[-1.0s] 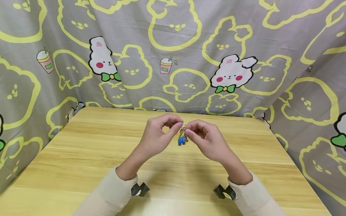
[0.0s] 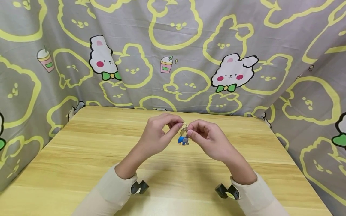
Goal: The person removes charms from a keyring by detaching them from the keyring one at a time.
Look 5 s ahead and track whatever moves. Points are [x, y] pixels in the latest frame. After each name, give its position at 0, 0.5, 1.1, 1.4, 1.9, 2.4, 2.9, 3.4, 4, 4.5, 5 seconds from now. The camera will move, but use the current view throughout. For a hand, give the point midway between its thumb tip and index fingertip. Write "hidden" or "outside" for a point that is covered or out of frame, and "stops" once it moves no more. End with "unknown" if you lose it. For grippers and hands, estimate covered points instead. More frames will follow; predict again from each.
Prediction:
right hand: [188, 134] [190, 135] [193, 129] [192, 130] [190, 131] [189, 131] [190, 131] [191, 129] [190, 131] stops

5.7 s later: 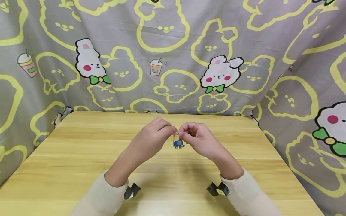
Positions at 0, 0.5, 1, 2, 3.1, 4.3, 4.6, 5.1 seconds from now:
gold keyring with key: [175, 137] [179, 131] stops

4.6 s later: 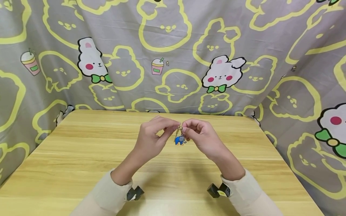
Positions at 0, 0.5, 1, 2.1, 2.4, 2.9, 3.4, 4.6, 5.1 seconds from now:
blue elephant charm: [180, 140] [180, 140] [179, 141] [179, 140] [179, 140] [179, 141] [181, 139] [188, 136] [190, 139]
gold keyring with key: [178, 131] [177, 132] [176, 133] [178, 131] [177, 131] [176, 133] [175, 133] [178, 136] [179, 141]
left hand: [178, 127] [177, 127] [177, 128] [178, 126] [178, 126] [177, 127] [177, 127] [179, 131] [181, 137]
right hand: [182, 131] [182, 131] [181, 132] [182, 131] [182, 131] [181, 132] [182, 130] [190, 129] [191, 133]

